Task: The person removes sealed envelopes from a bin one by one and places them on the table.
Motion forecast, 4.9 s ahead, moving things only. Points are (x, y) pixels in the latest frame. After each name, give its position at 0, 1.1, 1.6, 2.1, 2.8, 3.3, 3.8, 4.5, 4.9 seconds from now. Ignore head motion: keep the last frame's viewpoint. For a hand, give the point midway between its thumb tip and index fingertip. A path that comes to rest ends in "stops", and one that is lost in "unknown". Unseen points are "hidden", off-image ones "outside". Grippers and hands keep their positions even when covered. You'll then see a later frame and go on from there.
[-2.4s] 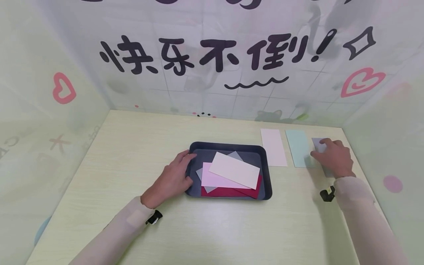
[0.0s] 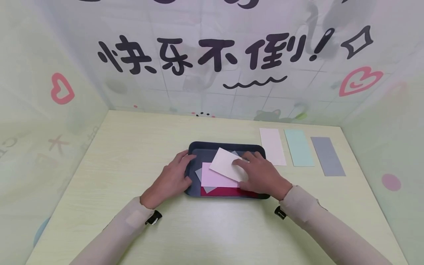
cream envelope: (232, 167) (250, 165) (271, 168) (285, 179) (284, 195) (284, 198) (283, 198) (284, 205) (284, 205)
right hand: (231, 173) (249, 174) (264, 179) (279, 187) (275, 197) (273, 199) (274, 194) (265, 164) (254, 153)

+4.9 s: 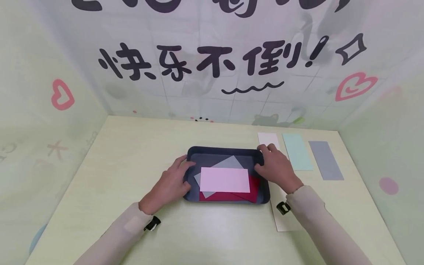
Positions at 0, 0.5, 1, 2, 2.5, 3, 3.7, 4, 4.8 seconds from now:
pink envelope: (225, 180) (225, 180) (225, 180) (225, 181) (227, 179) (227, 175) (193, 151) (181, 148) (169, 154)
left hand: (185, 172) (185, 169) (206, 170) (213, 181) (215, 181) (215, 178) (183, 155) (171, 152) (163, 160)

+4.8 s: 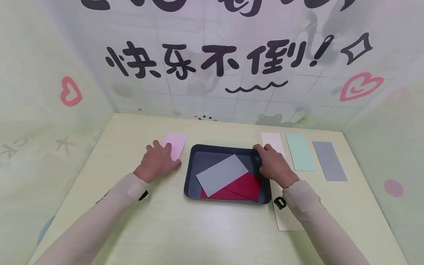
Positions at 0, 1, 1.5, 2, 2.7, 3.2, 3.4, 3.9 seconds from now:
gray envelope: (222, 175) (222, 175) (222, 175) (228, 173) (232, 172) (232, 173) (232, 172) (226, 164)
left hand: (167, 157) (175, 151) (201, 151) (225, 166) (226, 174) (225, 174) (225, 174) (221, 167)

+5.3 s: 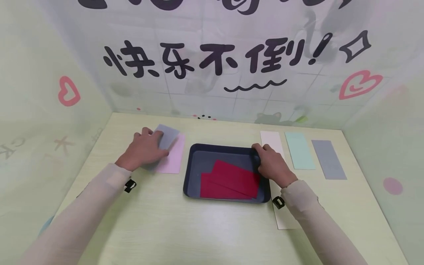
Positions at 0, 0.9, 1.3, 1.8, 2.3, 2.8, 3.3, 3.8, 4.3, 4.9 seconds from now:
gray envelope: (160, 146) (143, 149) stops
red envelope: (235, 179) (235, 179) (235, 179) (235, 179) (235, 179) (235, 179) (240, 178) (239, 176) (238, 171) (222, 153)
left hand: (158, 142) (140, 146) (143, 146) (170, 140) (207, 153) (226, 174) (230, 181) (231, 179) (230, 174) (215, 158)

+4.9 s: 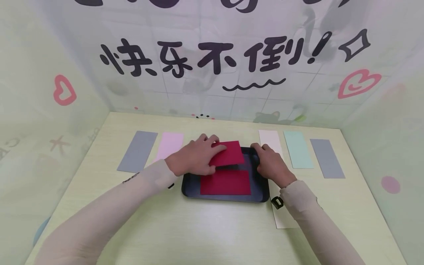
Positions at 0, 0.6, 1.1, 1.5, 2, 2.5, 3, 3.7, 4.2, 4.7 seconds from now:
red envelope: (221, 154) (175, 141) (137, 140) (116, 142) (111, 144) (111, 143) (108, 148) stops
left hand: (214, 158) (167, 146) (130, 143) (112, 146) (107, 149) (109, 150) (134, 145) (202, 159) (222, 178) (224, 184)

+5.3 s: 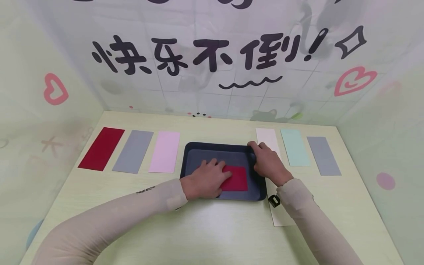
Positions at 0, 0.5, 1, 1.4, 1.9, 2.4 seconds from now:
red envelope: (226, 179) (226, 170) (213, 164) (193, 166) (168, 181) (155, 197)
left hand: (219, 182) (219, 174) (204, 169) (184, 170) (165, 180) (155, 193)

